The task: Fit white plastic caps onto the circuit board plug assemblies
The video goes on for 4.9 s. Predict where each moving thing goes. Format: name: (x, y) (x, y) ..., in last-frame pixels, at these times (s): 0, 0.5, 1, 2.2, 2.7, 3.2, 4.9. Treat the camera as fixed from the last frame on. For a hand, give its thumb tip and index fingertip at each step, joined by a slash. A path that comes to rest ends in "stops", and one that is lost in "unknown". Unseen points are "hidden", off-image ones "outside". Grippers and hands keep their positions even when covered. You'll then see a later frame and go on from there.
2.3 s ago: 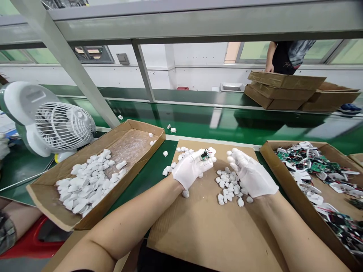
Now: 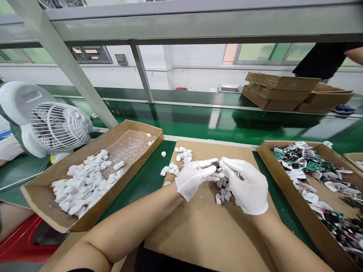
white plastic cap: (221, 163) (214, 160) (210, 159) (214, 164) (212, 164) (218, 165) (214, 163)
left hand: (218, 167)/(221, 159) (214, 160)/(222, 161) (211, 158)/(218, 161) (215, 163)/(220, 162) (217, 162)/(220, 174) (218, 163)/(222, 166) (210, 158)/(215, 168)
right hand: (226, 166)/(221, 161) (227, 180)/(216, 155) unknown

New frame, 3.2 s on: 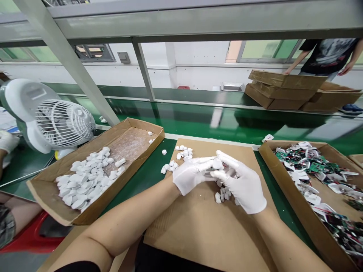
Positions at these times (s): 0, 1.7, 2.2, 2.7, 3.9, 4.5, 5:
circuit board plug assembly: (216, 166) (211, 165) (215, 168) (215, 172) (216, 172) (209, 163) (207, 140)
white plastic cap: (217, 164) (210, 162) (214, 164) (214, 174) hidden (207, 163) (213, 142)
left hand: (217, 162)/(221, 165) (210, 157)/(215, 167) (214, 160)/(220, 168) (219, 164)/(220, 171) (217, 167)/(220, 172) (217, 165)/(219, 157) (208, 138)/(207, 137)
right hand: (215, 170)/(218, 152) (212, 172)/(218, 148) (216, 169)/(217, 154) (208, 172)/(219, 149) (208, 175)/(211, 157) (214, 167)/(217, 149) (230, 172)/(223, 165)

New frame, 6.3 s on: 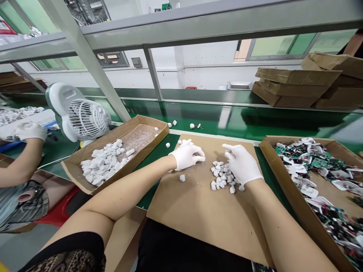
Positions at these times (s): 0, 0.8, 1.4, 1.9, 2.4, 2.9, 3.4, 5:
bunch of circuit board plug assemblies: hidden hidden hidden hidden hidden (304, 144) (302, 153) hidden
left hand: (205, 159)/(203, 162) (212, 160)/(217, 150) (209, 162)/(206, 139) (220, 166)/(219, 166) (222, 167)/(220, 148) (203, 148)/(204, 142) (201, 147)/(206, 143) (206, 152)/(209, 152)
right hand: (229, 153)/(223, 147) (219, 149)/(217, 146) (199, 164)/(203, 177) (206, 158)/(215, 146) (213, 153)/(223, 141) unknown

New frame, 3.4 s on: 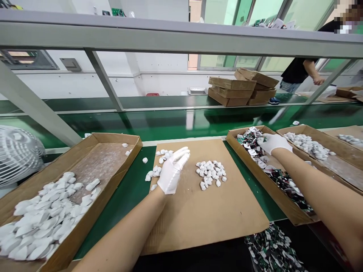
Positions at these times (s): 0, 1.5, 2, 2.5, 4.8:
bunch of circuit board plug assemblies: (254, 139) hidden (252, 138) (259, 123) (209, 148)
left hand: (185, 153)/(187, 148) (191, 158)/(193, 156) (194, 160)/(194, 156) (190, 168)/(192, 156) (185, 178)/(192, 161)

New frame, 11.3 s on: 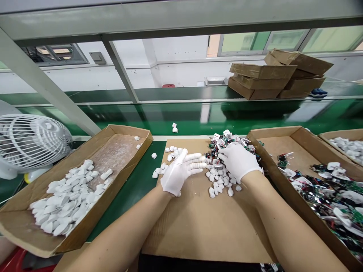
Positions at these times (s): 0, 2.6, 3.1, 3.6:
circuit board plug assembly: (213, 157) (194, 154) (196, 156) (196, 158)
white plastic cap: hidden (211, 153) (202, 154) (198, 154)
left hand: (188, 150)/(201, 156) (185, 157)/(189, 151) (190, 154)/(197, 148) (197, 156)/(202, 151)
right hand: (223, 154)/(222, 160) (214, 144)/(210, 139) (204, 156)/(202, 148) (203, 161)/(199, 149)

